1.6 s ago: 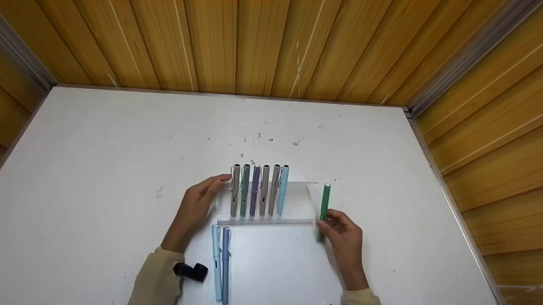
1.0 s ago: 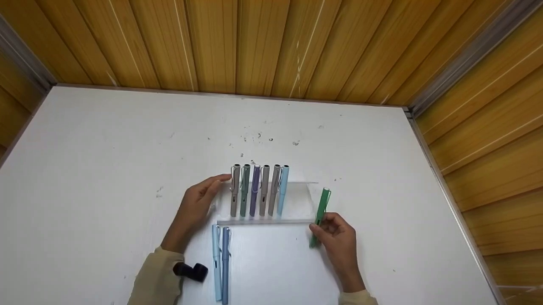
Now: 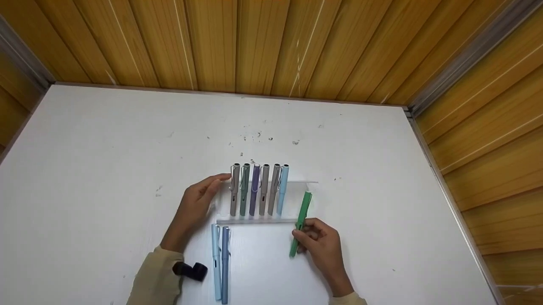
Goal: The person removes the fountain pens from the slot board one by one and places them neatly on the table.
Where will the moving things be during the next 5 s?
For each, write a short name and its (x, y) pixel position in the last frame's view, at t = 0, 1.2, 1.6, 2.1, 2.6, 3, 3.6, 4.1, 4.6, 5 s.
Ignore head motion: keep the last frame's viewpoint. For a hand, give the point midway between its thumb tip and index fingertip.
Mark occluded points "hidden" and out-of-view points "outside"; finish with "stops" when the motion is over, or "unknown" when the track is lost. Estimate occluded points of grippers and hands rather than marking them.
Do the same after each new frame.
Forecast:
bright green fountain pen: (300, 224) (285, 230) (276, 235) (270, 236) (268, 237) (264, 238) (252, 243) (241, 248) (234, 253) (235, 258)
right hand: (299, 231) (285, 237) (276, 240) (271, 243) (270, 242) (265, 243) (252, 249) (241, 254) (234, 259) (235, 263)

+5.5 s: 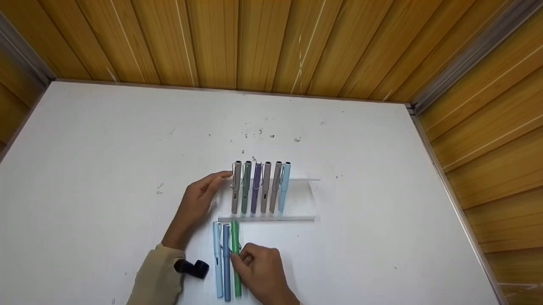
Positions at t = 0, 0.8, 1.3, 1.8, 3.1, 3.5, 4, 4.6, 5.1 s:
light blue fountain pen: (284, 187) (284, 187) (284, 187) (284, 187) (284, 188) (285, 189) (291, 190) (301, 192) (309, 193)
right hand: (237, 262) (237, 266) (242, 262) (269, 231) (288, 196) (287, 197) (293, 195) (303, 194) (311, 195)

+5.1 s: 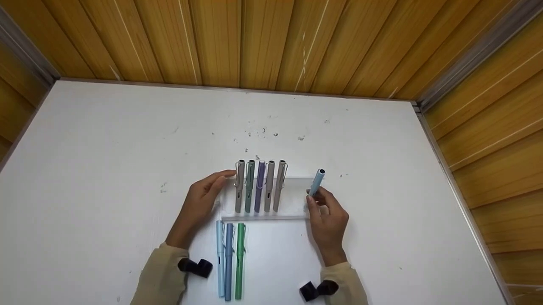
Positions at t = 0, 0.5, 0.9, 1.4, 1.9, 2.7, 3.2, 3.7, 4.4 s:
light blue fountain pen: (313, 192) (323, 193) (332, 194) (332, 195) (330, 203) (314, 211) (298, 216) (277, 226) (256, 235)
right hand: (315, 194) (326, 196) (334, 198) (334, 202) (330, 211) (314, 219) (299, 226) (277, 235) (258, 246)

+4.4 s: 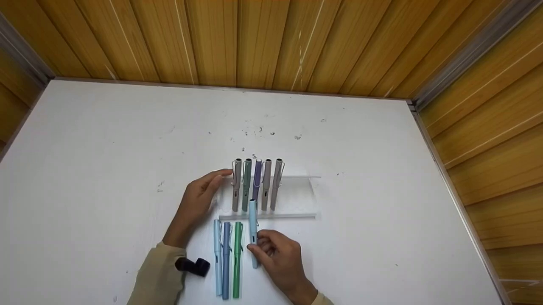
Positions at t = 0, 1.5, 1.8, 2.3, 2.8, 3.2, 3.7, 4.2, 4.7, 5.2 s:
light blue fountain pen: (254, 234) (248, 256) stops
pinkish beige fountain pen: (276, 184) (276, 184) (276, 184) (276, 184) (276, 184) (276, 184) (276, 184) (279, 186) (285, 188) (299, 187)
right hand: (255, 244) (249, 269) (248, 271) (250, 266) (272, 227) (282, 200) (277, 199) (280, 198) (287, 197) (300, 196)

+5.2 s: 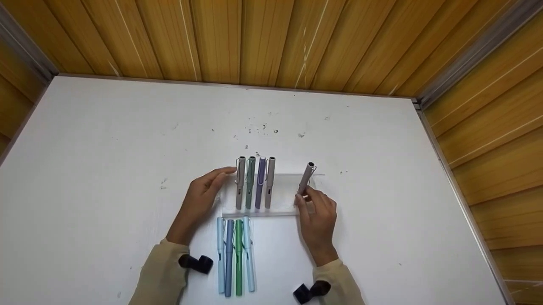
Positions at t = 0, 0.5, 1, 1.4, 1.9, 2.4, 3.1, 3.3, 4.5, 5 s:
pinkish beige fountain pen: (303, 186) (317, 186) (330, 186) (332, 187) (337, 193) (334, 204) (314, 222) (305, 228) (269, 248) (262, 250)
right hand: (304, 195) (317, 194) (330, 195) (332, 195) (337, 202) (333, 214) (315, 235) (307, 242) (276, 264) (271, 264)

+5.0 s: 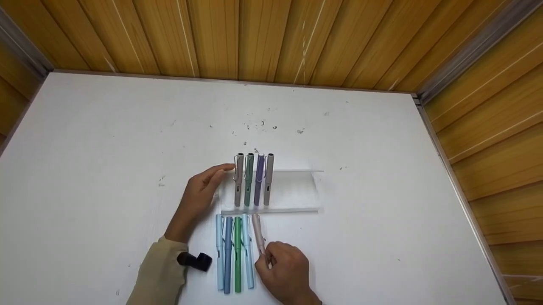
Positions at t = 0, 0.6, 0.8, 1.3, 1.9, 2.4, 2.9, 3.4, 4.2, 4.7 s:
silver gray fountain pen: (269, 179) (269, 179) (269, 179) (269, 179) (269, 179) (269, 179) (270, 179) (280, 180) (308, 180) (326, 180)
right hand: (270, 261) (266, 261) (264, 260) (273, 242) (278, 193) (274, 192) (272, 196) (281, 192) (309, 191) (326, 192)

